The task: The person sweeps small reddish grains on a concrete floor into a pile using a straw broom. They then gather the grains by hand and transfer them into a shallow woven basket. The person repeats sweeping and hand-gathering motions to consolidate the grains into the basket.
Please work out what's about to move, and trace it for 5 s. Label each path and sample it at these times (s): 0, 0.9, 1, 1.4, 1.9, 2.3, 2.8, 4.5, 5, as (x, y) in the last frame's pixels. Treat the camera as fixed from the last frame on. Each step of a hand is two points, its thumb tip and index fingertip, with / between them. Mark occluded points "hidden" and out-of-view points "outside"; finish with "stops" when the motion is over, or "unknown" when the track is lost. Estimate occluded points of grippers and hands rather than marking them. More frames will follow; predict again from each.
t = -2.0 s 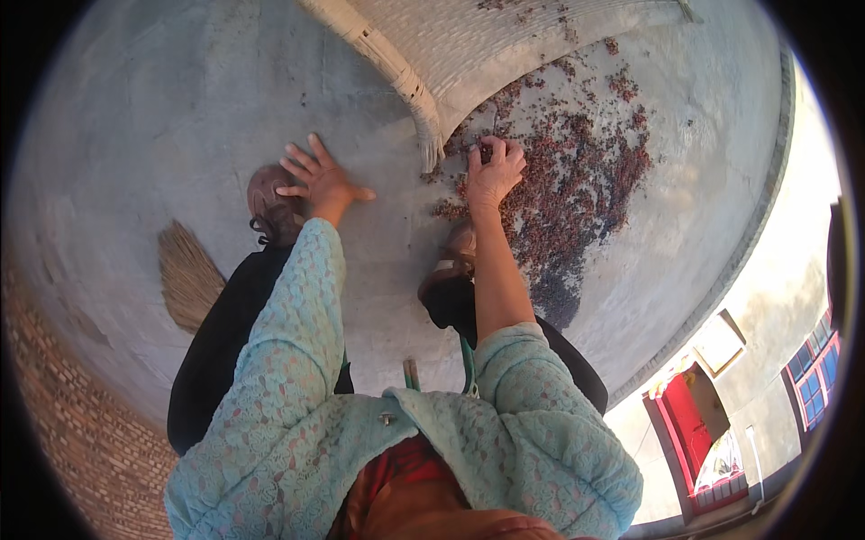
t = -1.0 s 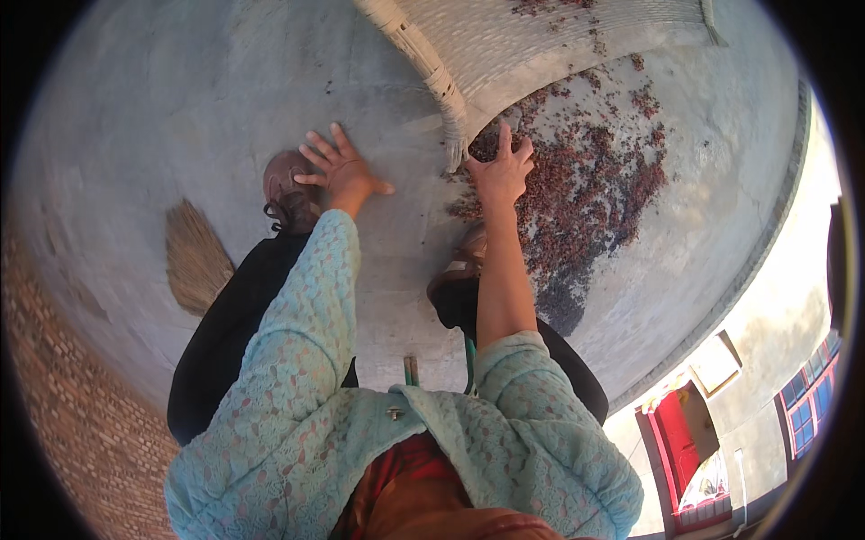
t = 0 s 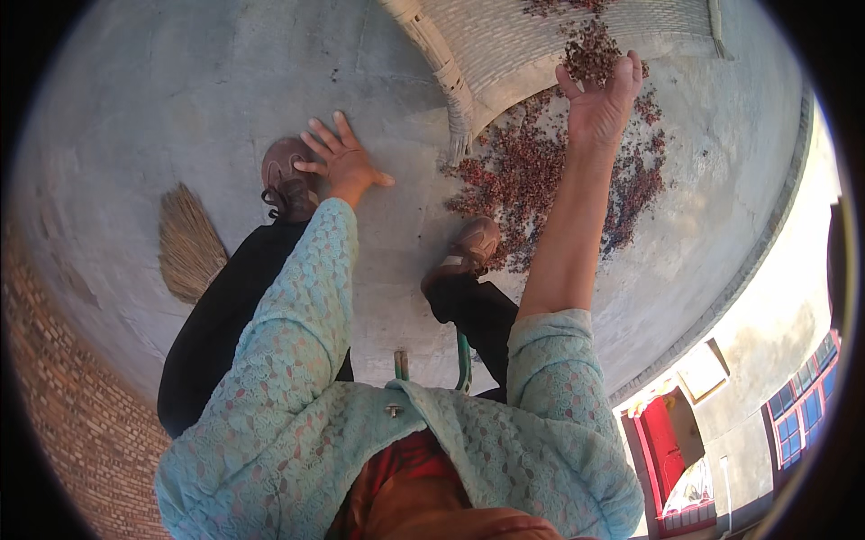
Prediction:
shallow woven basket: (554, 30) (554, 30) (554, 30) (554, 30) (554, 30) (554, 30) (554, 30) outside outside
pile of small reddish grains: (547, 180) (567, 183) (565, 185) (561, 179) (567, 180) (566, 184) (577, 183) (585, 165) (585, 165)
right hand: (620, 63)/(627, 51) (469, 172)/(499, 153) (462, 200)/(512, 173) (462, 204)/(514, 172) (470, 162)/(537, 137) (444, 161)/(483, 134) (504, 111)/(565, 95) (528, 83)/(542, 87) (519, 81)/(519, 79)

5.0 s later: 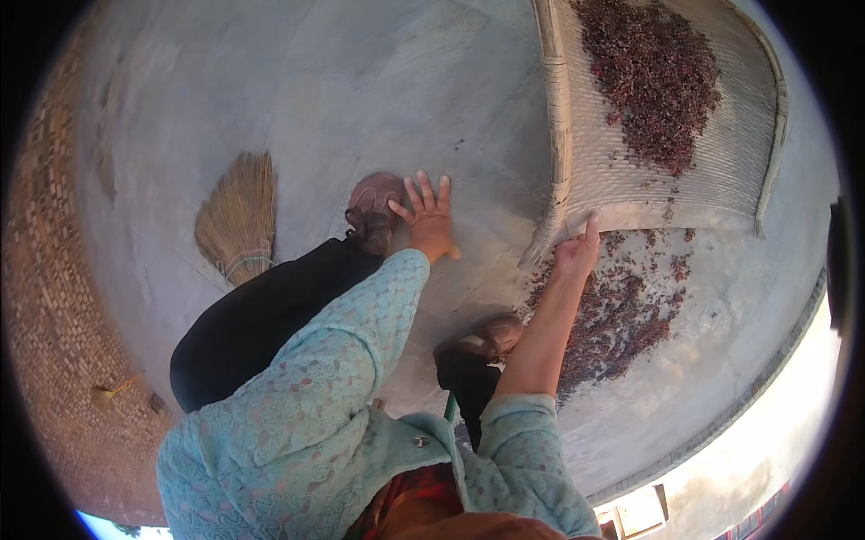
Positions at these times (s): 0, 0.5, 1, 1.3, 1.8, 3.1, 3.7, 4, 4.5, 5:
straw broom: (242, 246) (242, 246) (242, 246) (242, 246) (242, 246) (236, 269) (262, 249) (251, 242) (185, 245) hidden
shallow woven basket: (655, 101) (656, 83) (652, 67) (695, 85) stops
left hand: (458, 257)/(439, 177) (463, 257)/(442, 177) (466, 260)/(449, 181) (466, 260)/(449, 183) (465, 259)/(448, 182) (271, 280)/(260, 278) (313, 297)/(300, 301) (297, 296)/(291, 299) (218, 274)/(214, 270) (103, 365)/(94, 296)
right hand: (592, 214)/(591, 210) (581, 145)/(586, 163) (562, 116)/(563, 123) (456, 149)/(477, 136) (499, 156)/(504, 152) (556, 492)/(581, 464) (556, 495)/(582, 469) (547, 494)/(570, 471) (537, 475)/(560, 460) (514, 463)/(555, 458)

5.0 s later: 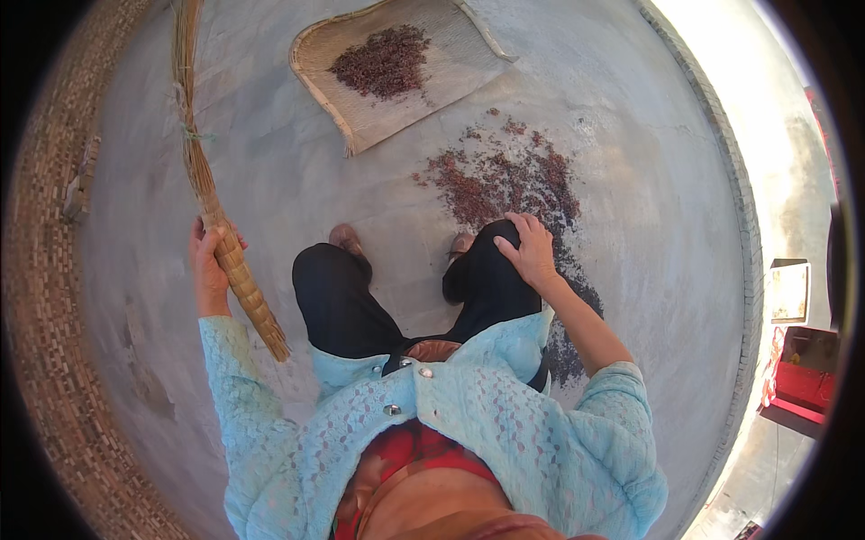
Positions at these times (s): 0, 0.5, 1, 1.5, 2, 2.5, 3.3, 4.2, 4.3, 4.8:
straw broom: (197, 162) (445, 87) (587, 130) (655, 242) (607, 264) (597, 269) (623, 158) (572, 204) (576, 199) (602, 143)
pile of small reddish grains: (503, 182) (503, 182) (503, 182) (503, 182) (502, 193) (504, 199) (500, 201) stops
left hand: (220, 229)/(218, 214) (422, 141)/(450, 128) (472, 202)/(473, 172) (334, 262)/(323, 230) (342, 273)/(328, 236) (354, 270)/(343, 232) (356, 277)/(342, 239) unknown
right hand: (496, 243)/(508, 213) (410, 314)/(410, 230) (510, 285)/(536, 239) (603, 298)/(626, 290) (564, 313)/(586, 301) (558, 368)/(587, 341) (594, 193)/(608, 187) (556, 293)/(579, 264) (558, 301)/(582, 271) (578, 203)/(598, 188)

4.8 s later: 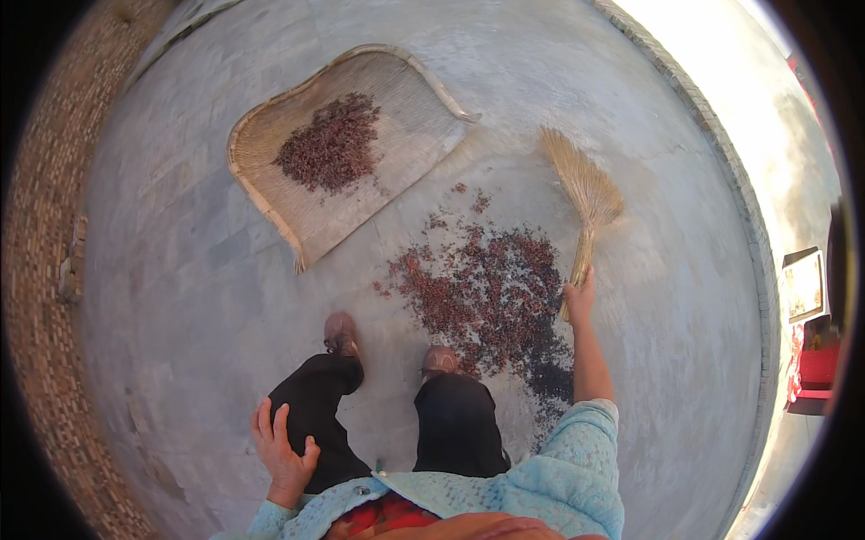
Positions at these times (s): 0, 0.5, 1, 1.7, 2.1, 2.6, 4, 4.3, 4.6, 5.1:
straw broom: (592, 209) (566, 201) (519, 278) (586, 316) (563, 332) (581, 329) (539, 201) (497, 235) (486, 278) (531, 240)
pile of small reddish grains: (480, 290) (469, 284) (463, 327) (480, 375) (466, 358) (471, 375) (464, 316) (448, 323) (441, 353) (451, 346)
left hand: (307, 442)/(285, 409) (310, 443)/(287, 409) (309, 433)/(285, 403) (310, 418)/(285, 390) (305, 417)/(281, 392) (303, 419)/(281, 394) (313, 432)/(288, 405) stops
right hand: (567, 288)/(590, 264) (550, 268)/(569, 245) (529, 380)/(546, 341) (566, 417)/(589, 386) (542, 422)/(565, 392) (556, 437)/(583, 404) (515, 269)/(535, 244) (506, 323)/(522, 286) (520, 370)/(529, 327) (538, 339)/(557, 301)

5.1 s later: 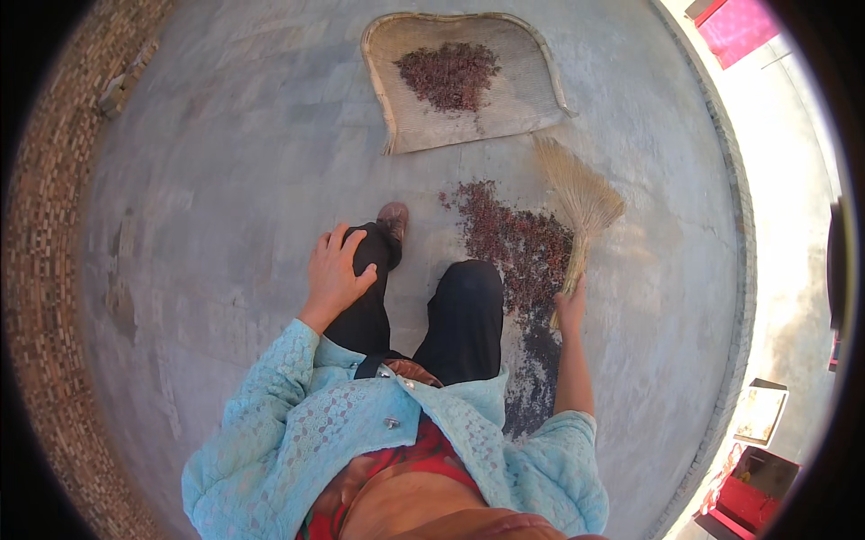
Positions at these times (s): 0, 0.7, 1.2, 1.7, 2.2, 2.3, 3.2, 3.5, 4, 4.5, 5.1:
straw broom: (585, 216) (545, 220) (538, 249) (517, 256) (591, 323) (593, 323) (573, 302) (610, 285) (569, 301) (629, 291) (575, 290)
pile of small reddish grains: (520, 246) (505, 237) (507, 278) (527, 280) (533, 290) (530, 286) (536, 293) (533, 271) (532, 283) (546, 269) (535, 271)
right hand: (558, 295)/(584, 271) (536, 305)/(557, 276) (544, 357)/(561, 320) (554, 350)/(559, 312) (566, 428)/(589, 399) (565, 422)/(589, 394) (534, 395)/(563, 370) (568, 337)/(590, 322) (525, 379)/(555, 357) (578, 328)/(600, 319) (529, 360)/(558, 342)

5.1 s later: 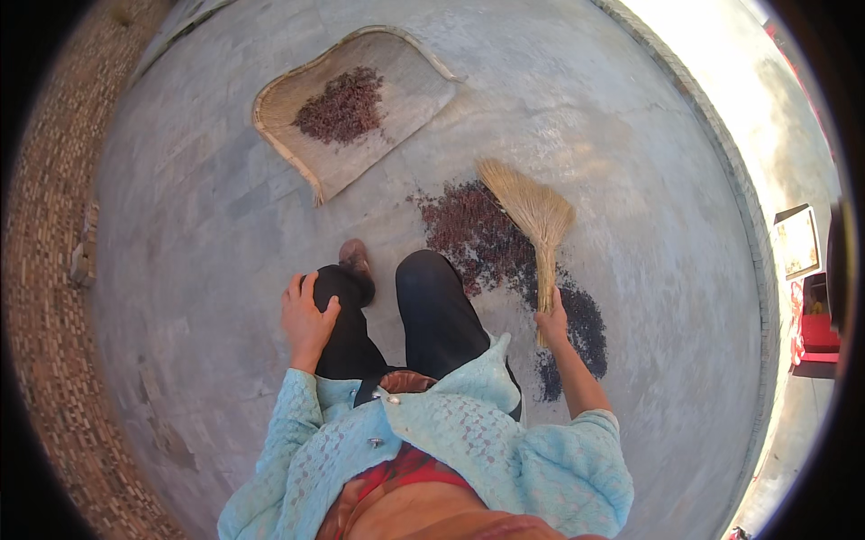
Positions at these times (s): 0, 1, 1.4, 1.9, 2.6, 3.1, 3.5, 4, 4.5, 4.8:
straw broom: (542, 229) (529, 263) (570, 250) (581, 232) (562, 245) (576, 243) (477, 160) (273, 216) (261, 235) (263, 233)
left hand: (332, 301)/(314, 274) (331, 297)/(312, 273) (331, 297)/(312, 272) (326, 299)/(307, 274) (329, 300)/(310, 275) (335, 301)/(314, 275) (351, 294)/(328, 269) (330, 253)/(330, 242) (305, 255)/(310, 249) (304, 250)/(312, 245)
right hand: (534, 316)/(554, 285) (537, 378)/(553, 343) (560, 346)/(571, 318) (569, 330)/(586, 302) (555, 340)/(570, 313) (554, 347)/(575, 319) (511, 318)/(529, 266) (361, 330)/(353, 269) (432, 276)/(436, 244) (437, 273)/(441, 245)

